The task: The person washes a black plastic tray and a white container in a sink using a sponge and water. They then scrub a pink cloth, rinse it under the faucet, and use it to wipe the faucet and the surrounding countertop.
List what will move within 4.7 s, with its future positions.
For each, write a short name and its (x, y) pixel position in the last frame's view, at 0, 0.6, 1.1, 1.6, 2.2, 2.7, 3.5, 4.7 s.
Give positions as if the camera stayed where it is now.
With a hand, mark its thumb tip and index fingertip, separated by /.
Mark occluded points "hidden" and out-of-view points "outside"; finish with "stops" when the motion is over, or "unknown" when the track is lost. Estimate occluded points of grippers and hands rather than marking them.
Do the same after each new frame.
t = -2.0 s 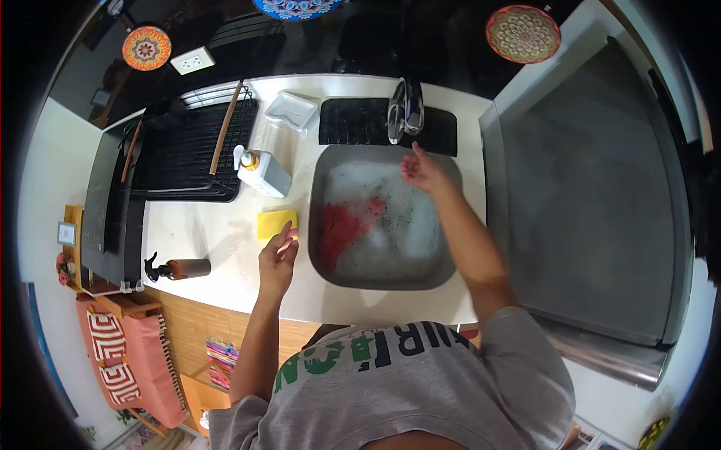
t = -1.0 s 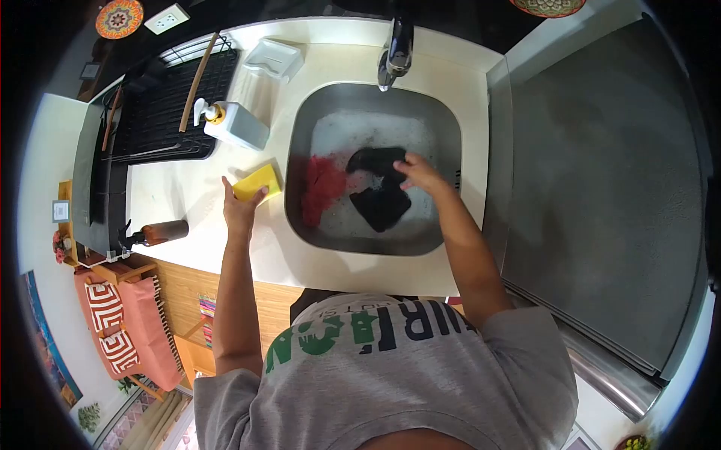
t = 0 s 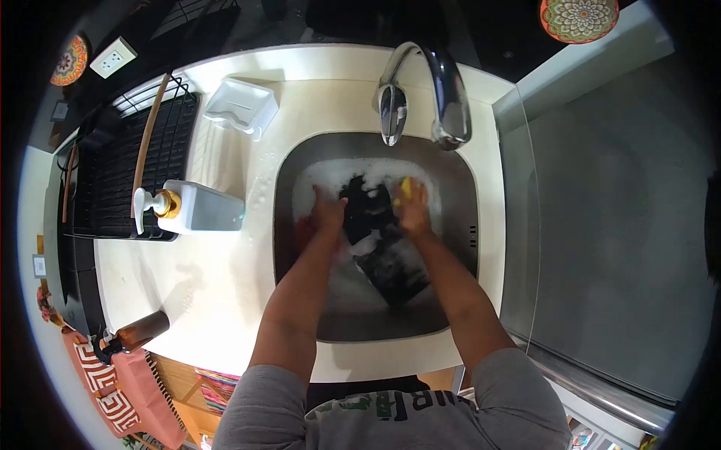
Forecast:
black ribbed drip tray: (381, 240) (373, 244) (372, 243) (373, 245) (373, 239) (378, 236) (374, 234) (368, 230)
yellow and green sponge: (406, 188) (357, 178) (355, 172) (335, 189) (369, 171) (394, 177) (350, 181) (352, 207)
left hand: (344, 198)/(313, 182) (337, 206)/(329, 203) (334, 196)/(326, 191) (334, 202)/(325, 193) (334, 205)/(324, 193) (335, 198)/(327, 191) (335, 198)/(334, 197) (327, 189)/(336, 200)
right hand: (393, 203)/(392, 181) (363, 183)/(362, 176) (354, 183)/(354, 167) (350, 186)/(345, 181) (370, 181)/(365, 175) (396, 183)/(394, 177) (358, 186)/(351, 179) (354, 210)/(349, 206)

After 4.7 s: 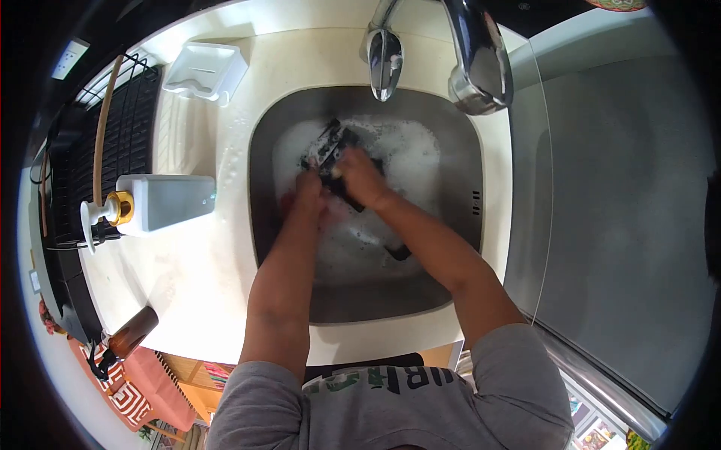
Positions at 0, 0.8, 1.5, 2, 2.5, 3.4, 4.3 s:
black ribbed drip tray: (358, 193) (357, 182) (368, 168) (363, 167) (359, 165) (349, 178) (340, 188)
yellow and green sponge: (338, 170) (362, 148) (401, 153) (373, 147) (378, 158) (355, 198) (361, 196)
left hand: (311, 150)/(322, 161) (320, 165)/(339, 165) (356, 167)/(339, 161) (347, 165)/(353, 160) (341, 154)/(350, 153) (332, 185)/(361, 184) (312, 177)/(335, 172)
right hand: (341, 173)/(335, 169) (372, 149)/(365, 145) (401, 150)/(398, 146) (378, 149)/(377, 141) (387, 163)/(385, 153) (365, 195)/(359, 191) (371, 200)/(367, 192)

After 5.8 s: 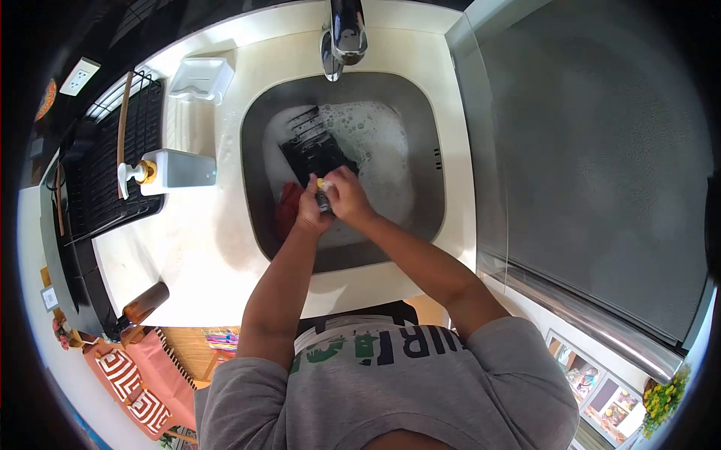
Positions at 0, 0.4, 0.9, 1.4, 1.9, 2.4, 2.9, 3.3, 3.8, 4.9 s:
black ribbed drip tray: (322, 163) (324, 164) (322, 161) (325, 162) (322, 158) (319, 158) (336, 180) stops
yellow and green sponge: (323, 183) (331, 183) (334, 183) (361, 171) (360, 169) (338, 187) (378, 129) (341, 104) (345, 101) (326, 151)
chrome faucet lever: (330, 61) (330, 61) (330, 61) (330, 61) (330, 61) (330, 61) (330, 61) (330, 51) stops
left hand: (316, 172)/(331, 174) (332, 194)/(335, 172) (311, 173)/(329, 168) (313, 169)/(330, 166) (313, 169)/(320, 165) (316, 173)/(324, 170) (345, 199)/(350, 200) (332, 175)/(318, 174) (327, 95)/(333, 94) (305, 73)/(303, 76)
right hand: (332, 182)/(330, 179) (338, 181)/(334, 176) (341, 180)/(337, 176) (368, 171)/(365, 167) (368, 170)/(365, 166) (350, 185)/(346, 182) (378, 107)/(376, 106) (342, 64)/(324, 70) (343, 62)/(328, 63) (324, 151)/(339, 139)

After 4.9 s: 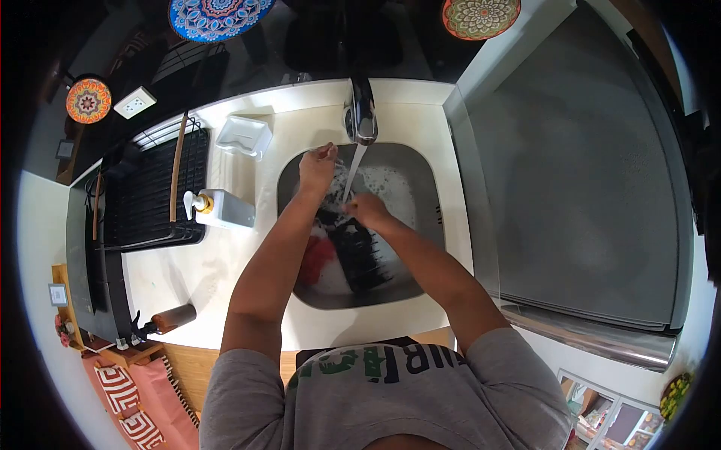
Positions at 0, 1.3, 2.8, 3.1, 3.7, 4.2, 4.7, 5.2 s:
yellow and green sponge: (347, 208) (387, 105) (307, 99) (310, 91) (320, 112) (304, 122) (324, 132) (346, 102)
white plastic container: (243, 136) (243, 136) (275, 173) (318, 241) (330, 264) (332, 263) (335, 263) (331, 220)
left hand: (332, 143)/(329, 144) (309, 201)/(299, 189) (277, 192)/(265, 182) (307, 256)/(302, 240) (319, 279)/(318, 262) (323, 277)/(321, 261) (322, 275)/(321, 261) (318, 232)/(318, 217)
right hand: (345, 208)/(358, 199) (391, 109)/(393, 98) (310, 101)/(310, 101) (302, 97)/(303, 96) (293, 127)/(308, 109) (300, 135)/(305, 116) (330, 142)/(330, 127) (363, 95)/(358, 101)

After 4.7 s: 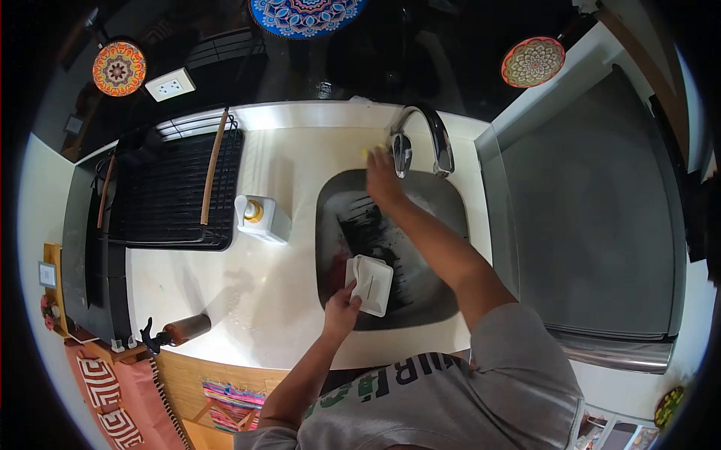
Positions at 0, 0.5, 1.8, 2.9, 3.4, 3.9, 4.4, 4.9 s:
yellow and green sponge: (370, 154) (390, 127) (393, 191) (378, 202) (378, 210) (375, 227) (373, 242) (379, 224)
white plastic container: (370, 285) (376, 242) (301, 156) stops
left hand: (356, 296)/(353, 281) (362, 253)/(360, 238) (374, 187)/(353, 179) (365, 204)/(354, 191) (402, 162)/(394, 164) (376, 180)/(373, 187) (370, 228)/(354, 222) (373, 217)/(372, 205)
right hand: (374, 165)/(375, 150) (407, 123)/(402, 128) (398, 180)/(389, 166) (370, 203)/(370, 201) (366, 203)/(366, 199) (372, 204)/(377, 211) (377, 207)/(371, 212) (380, 214)/(373, 217)

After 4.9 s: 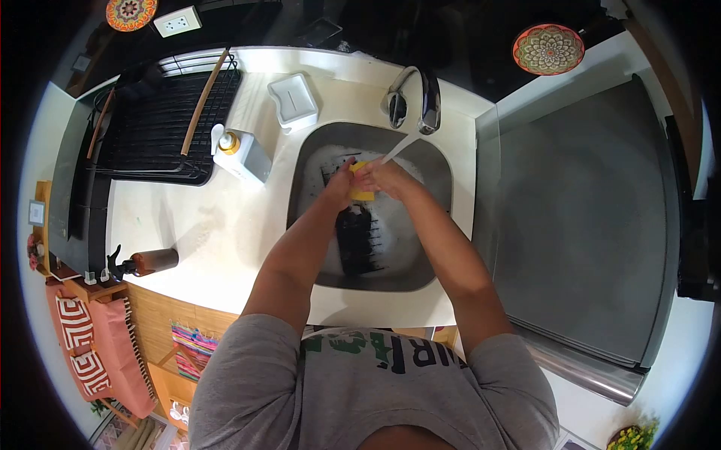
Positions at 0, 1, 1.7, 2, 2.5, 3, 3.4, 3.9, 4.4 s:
yellow and green sponge: (360, 181) (329, 214) (340, 208) (364, 189) (363, 178) (362, 185) (358, 182) (350, 187) (342, 192)
white plastic container: (293, 100) (359, 172) (364, 184) (396, 205) (404, 233) (362, 269) (257, 257) (246, 252) (244, 247)
left hand: (357, 173)/(359, 162) (331, 202)/(326, 184) (343, 200)/(337, 186) (361, 176)/(365, 174) (359, 171)/(362, 166) (368, 171)/(366, 169) (352, 182)/(354, 172) (351, 157)/(352, 166) (339, 172)/(347, 177)
right hand: (363, 170)/(355, 172) (375, 164)/(376, 167) (373, 190)/(383, 172) (408, 207)/(422, 201) (416, 238)/(420, 235) (379, 260)/(382, 253) (296, 260)/(296, 250) (299, 249)/(294, 241) (372, 178)/(365, 179)

